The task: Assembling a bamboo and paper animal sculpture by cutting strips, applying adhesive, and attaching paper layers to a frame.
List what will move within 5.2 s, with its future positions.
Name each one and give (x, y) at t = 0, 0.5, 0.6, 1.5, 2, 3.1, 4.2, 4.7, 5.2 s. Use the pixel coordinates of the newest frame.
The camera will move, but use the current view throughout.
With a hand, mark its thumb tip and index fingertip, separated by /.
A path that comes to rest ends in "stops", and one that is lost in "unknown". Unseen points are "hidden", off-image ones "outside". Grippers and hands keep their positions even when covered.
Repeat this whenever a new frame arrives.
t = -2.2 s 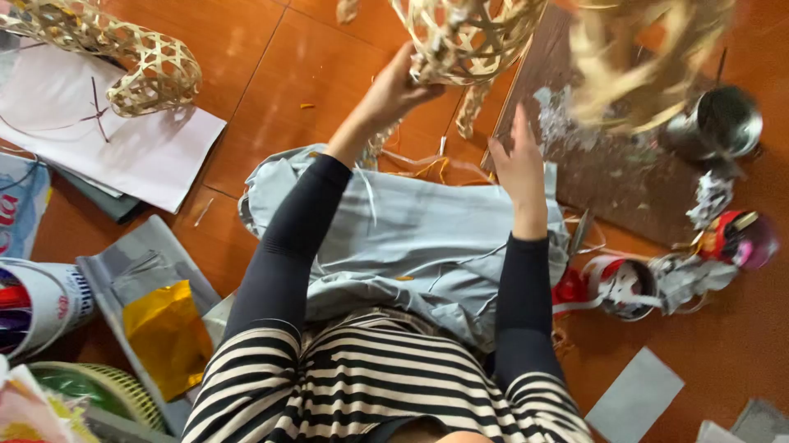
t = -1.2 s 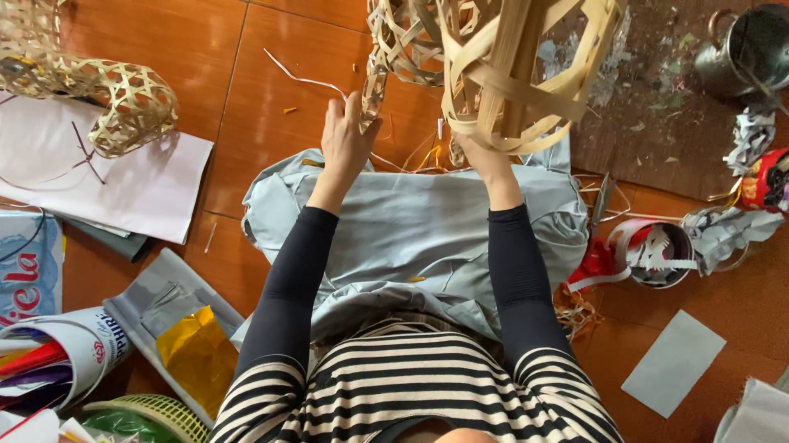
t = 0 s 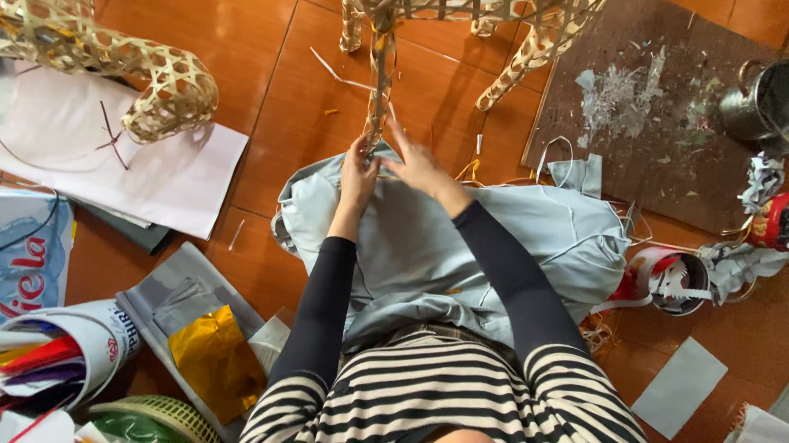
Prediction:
woven bamboo animal frame: (469, 12) outside outside (536, 56) (542, 52) (466, 12) outside outside outside
left hand: (379, 157)/(364, 136) (383, 144)/(361, 113) (385, 138)/(365, 111) (375, 122)/(362, 101) (374, 118)/(364, 99) (373, 140)/(362, 126) (385, 128)/(371, 104) (389, 129)/(380, 110) (384, 124)/(356, 104)
right hand: (384, 163)/(392, 117) (518, 98)/(540, 71) (521, 74)/(540, 50) (517, 87)/(522, 88) (523, 72)/(528, 76) (522, 40)/(523, 31) (496, 130)/(514, 94) (483, 119)/(496, 113) (425, 170)/(441, 147)

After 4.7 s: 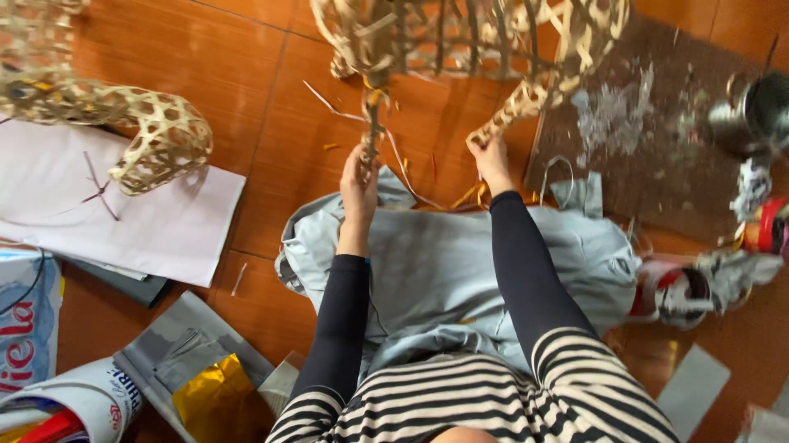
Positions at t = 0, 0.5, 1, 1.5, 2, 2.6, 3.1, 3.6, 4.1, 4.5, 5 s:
woven bamboo animal frame: (462, 37) outside (387, 30) (387, 30) (387, 30) (355, 3) (351, 10) (374, 34) (426, 39) (425, 32) (437, 51)
white tying string: (393, 141) (393, 141) (412, 190) (399, 208) (448, 235) (594, 145) (546, 128) (535, 148) (418, 128) (379, 132) (385, 141)
left hand: (378, 163)/(367, 145) (372, 158)/(344, 141) (395, 228)/(394, 221) (295, 200)/(319, 198) (437, 241)/(431, 247) (342, 109)/(308, 85) (343, 117)/(337, 112) (308, 74)/(284, 54) (332, 51)/(324, 47) (333, 49)/(326, 48) (351, 68)/(335, 46)
right hand: (467, 141)/(480, 134) (416, 195)/(430, 172) (410, 196)/(409, 194) (481, 193)/(491, 163) (488, 183)/(470, 191) (591, 151)/(561, 136) (542, 148)/(517, 149) (531, 159)/(506, 158) (421, 132)/(406, 127) (365, 63)/(351, 35) (365, 62)/(351, 37)

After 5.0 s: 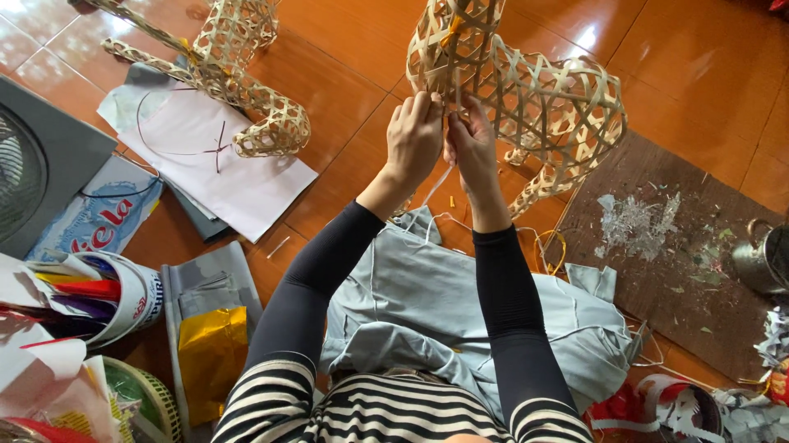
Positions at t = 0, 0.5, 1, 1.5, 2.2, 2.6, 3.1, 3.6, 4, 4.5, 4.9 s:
woven bamboo animal frame: (515, 92) (521, 85) (526, 87) (529, 90) (501, 94) (487, 93) (525, 94) (532, 92) (532, 84) (530, 73) (479, 74)
white tying string: (444, 176) (453, 178) (461, 183) (452, 191) (445, 185) (438, 192) (437, 174) (436, 175) (451, 176) (464, 116) (420, 154)
left hand: (440, 113)/(435, 93) (426, 74)/(413, 51) (444, 92)/(435, 85) (449, 106)/(446, 103) (440, 92)/(436, 82) (433, 89)/(439, 90) (440, 90)/(442, 96) (447, 107)/(449, 90) (433, 105)/(430, 104) (458, 110)/(454, 107) (444, 128)/(443, 121)
right hand: (452, 112)/(449, 93) (471, 120)/(465, 101) (484, 116)/(482, 126) (458, 105)/(447, 109) (457, 99)/(452, 105) (448, 114)/(450, 106) (443, 96)/(450, 95) (443, 107)/(448, 108) (482, 114)/(478, 112) (466, 124)/(468, 118) (461, 118)/(457, 103)

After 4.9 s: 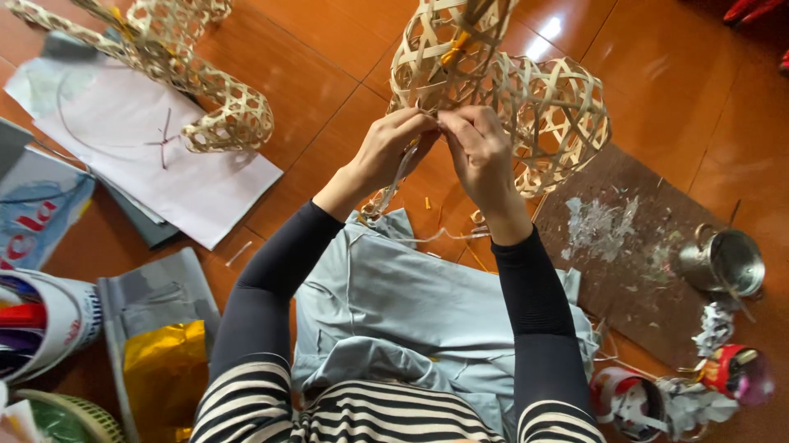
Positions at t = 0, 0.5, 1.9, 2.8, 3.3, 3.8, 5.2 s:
woven bamboo animal frame: (499, 92) (478, 83) (501, 80) (495, 83) (521, 95) (522, 82) (512, 86)
white tying string: (407, 160) (423, 131) (409, 163) (440, 168) (432, 175) (447, 159) (477, 158)
left hand: (434, 135)/(434, 127) (420, 138)/(413, 136) (441, 133)/(442, 124) (425, 108)/(425, 100) (445, 107)/(444, 103) (458, 100)/(452, 96) (431, 99)/(433, 81)
right hand: (451, 125)/(448, 110) (427, 134)/(431, 125) (454, 119)/(451, 128) (437, 107)/(444, 98) (456, 115)/(458, 121) (458, 123)/(457, 121) (436, 102)/(438, 97)

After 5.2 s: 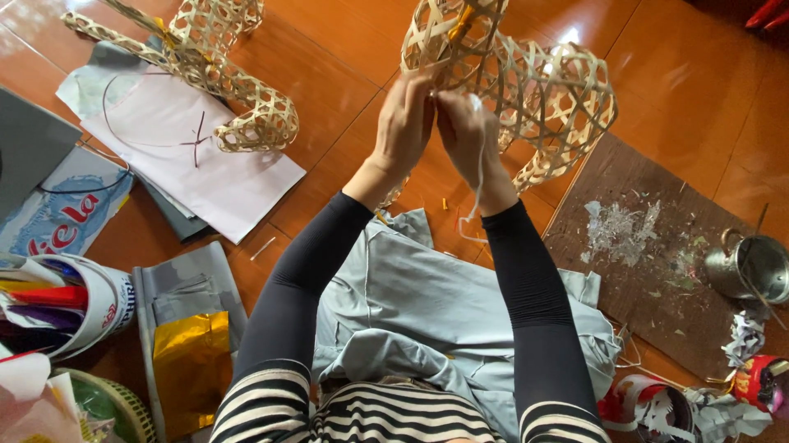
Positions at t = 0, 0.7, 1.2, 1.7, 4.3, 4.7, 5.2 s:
woven bamboo animal frame: (512, 80) (516, 77) (521, 80) (527, 111) (497, 91) (513, 100) (512, 112)
white tying string: (480, 154) (489, 137) (478, 122) (431, 197) (411, 214) (417, 202) (406, 192)
red-handled scissors: hidden hidden hidden (634, 363) (729, 344) (501, 246) (426, 151)
left hand: (429, 97)/(429, 80) (433, 107)/(434, 100) (425, 103)/(416, 97) (434, 96)/(415, 99) (425, 109)/(416, 114) (421, 118)/(421, 124) (410, 117)/(410, 124)
right hand: (437, 100)/(439, 95) (448, 88)/(442, 86) (453, 114)/(455, 102) (412, 173)/(419, 143) (682, 347)/(677, 340) (501, 259)/(486, 242) (446, 169)/(425, 163)

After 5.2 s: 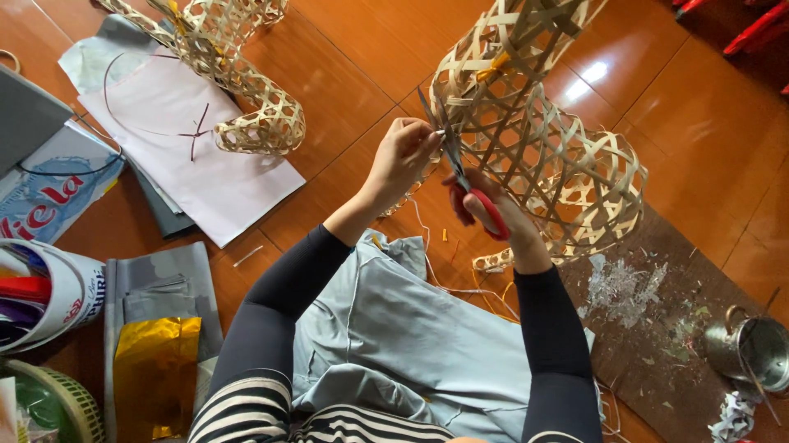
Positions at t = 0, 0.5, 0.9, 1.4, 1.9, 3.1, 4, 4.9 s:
woven bamboo animal frame: (536, 148) (540, 159) (540, 159) (540, 159) (564, 230) (540, 224) (530, 191) (545, 192)
white tying string: (417, 209) (426, 217) (417, 317) (412, 316) (417, 323) stops
red-handled scissors: (464, 182) (464, 203) (491, 326) (563, 340) (549, 329) (591, 394) stops
left hand: (439, 137)/(436, 143) (422, 142)/(422, 149) (418, 278)/(420, 274) (399, 284)/(401, 279) (404, 236)/(394, 206) (431, 254)/(434, 236) (432, 254)/(436, 237) (410, 243)/(395, 211)
right hand: (470, 199)/(446, 185) (453, 211)/(449, 209) (488, 324)/(488, 308) (576, 339)/(579, 324) (543, 334)/(547, 322) (511, 291)/(524, 291) (520, 284)/(544, 292) (535, 257)/(536, 244)

